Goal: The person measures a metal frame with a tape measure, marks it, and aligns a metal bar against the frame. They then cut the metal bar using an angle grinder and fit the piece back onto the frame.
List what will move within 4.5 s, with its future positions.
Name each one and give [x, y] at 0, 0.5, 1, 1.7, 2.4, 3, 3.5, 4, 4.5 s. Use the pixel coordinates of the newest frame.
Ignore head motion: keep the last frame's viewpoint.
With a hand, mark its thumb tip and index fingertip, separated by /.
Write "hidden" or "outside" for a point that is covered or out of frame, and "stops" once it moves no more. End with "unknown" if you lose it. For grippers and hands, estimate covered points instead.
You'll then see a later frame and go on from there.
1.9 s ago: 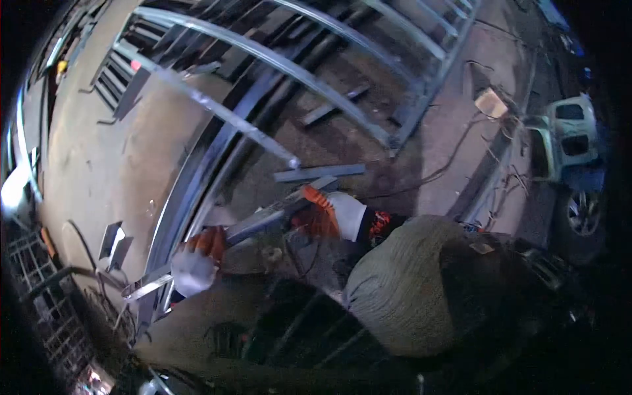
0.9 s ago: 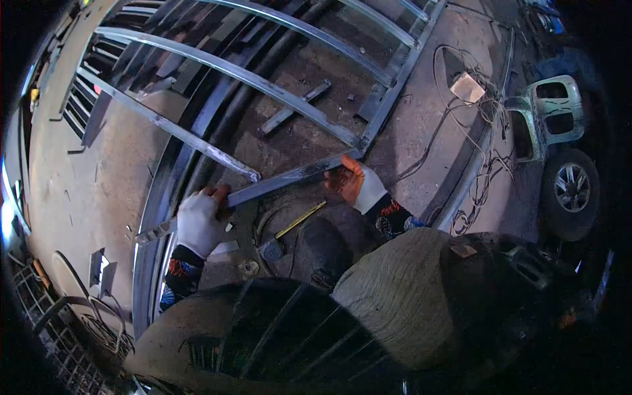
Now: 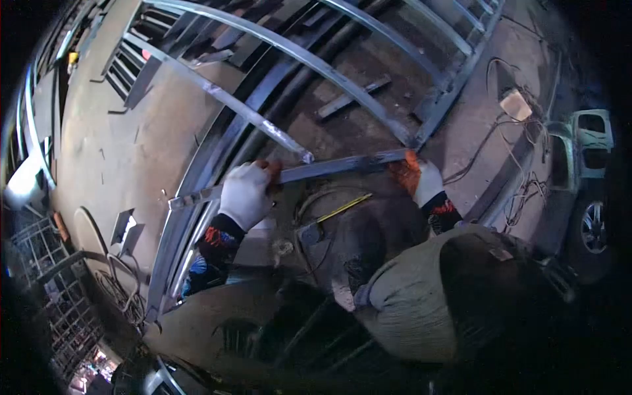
square steel bar: [292, 175] [292, 169] [295, 169] [293, 176] [295, 174] [297, 173] [307, 170] [292, 171] [290, 168]

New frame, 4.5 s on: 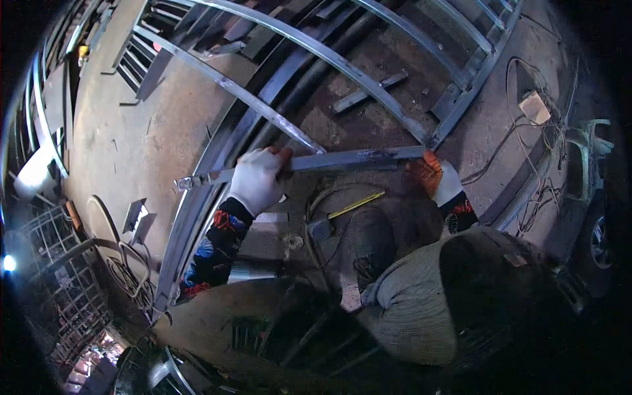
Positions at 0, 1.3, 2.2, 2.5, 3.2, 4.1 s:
small white chalk piece: [282, 198] [297, 213] [344, 204] [350, 199] [339, 172] hidden
right hand: [428, 154]/[418, 154] [302, 218]/[299, 211] [350, 200]/[338, 196] [355, 195]/[344, 198] [348, 179]/[341, 174] [347, 167]/[336, 164]

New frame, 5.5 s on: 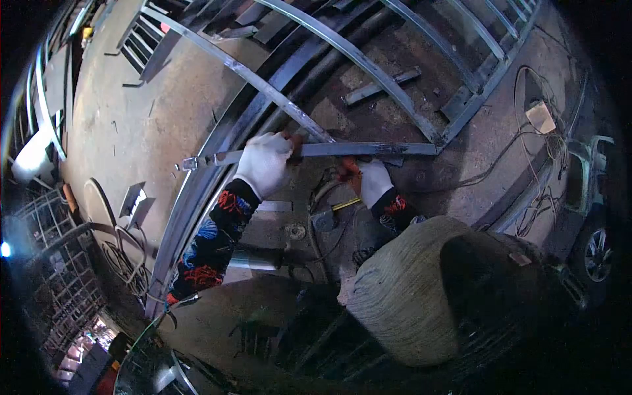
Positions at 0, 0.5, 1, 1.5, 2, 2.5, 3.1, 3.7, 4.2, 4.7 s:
square steel bar: [310, 150] [309, 149] [309, 150] [309, 150] [309, 150] [310, 150] [309, 150] [306, 149] [220, 210] [170, 268]
small white chalk piece: hidden hidden hidden hidden hidden hidden hidden [333, 186] [313, 188] [308, 186]
left hand: [292, 158]/[298, 142] [291, 159]/[296, 143] [290, 158]/[294, 144] [289, 155]/[295, 144] [289, 157]/[296, 142] [289, 155]/[295, 141] [291, 158]/[296, 143] [287, 160]/[296, 141] [206, 238]/[201, 215] [173, 294]/[189, 288]
right hand: [347, 159]/[345, 154] [356, 155]/[352, 150] [352, 152]/[343, 145] [347, 163]/[342, 154] [351, 159]/[342, 152] [356, 157]/[349, 150] [354, 149]/[342, 143] [343, 186]/[338, 181] [318, 193]/[313, 187] [306, 192]/[304, 183]

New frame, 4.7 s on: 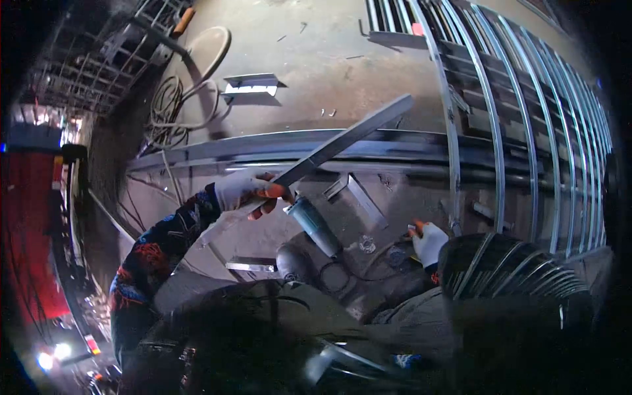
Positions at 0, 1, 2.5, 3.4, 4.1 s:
square steel bar: [301, 169] [294, 167] [319, 171] [315, 148] [289, 157]
left hand: [281, 189]/[284, 200] [283, 189]/[282, 166] [293, 194]/[292, 192] [291, 174]/[289, 181] [277, 181]/[270, 188]
right hand: [413, 230]/[416, 223] [361, 159]/[354, 136] [458, 111]/[458, 92] [504, 159]/[513, 154] [485, 151]/[493, 144]

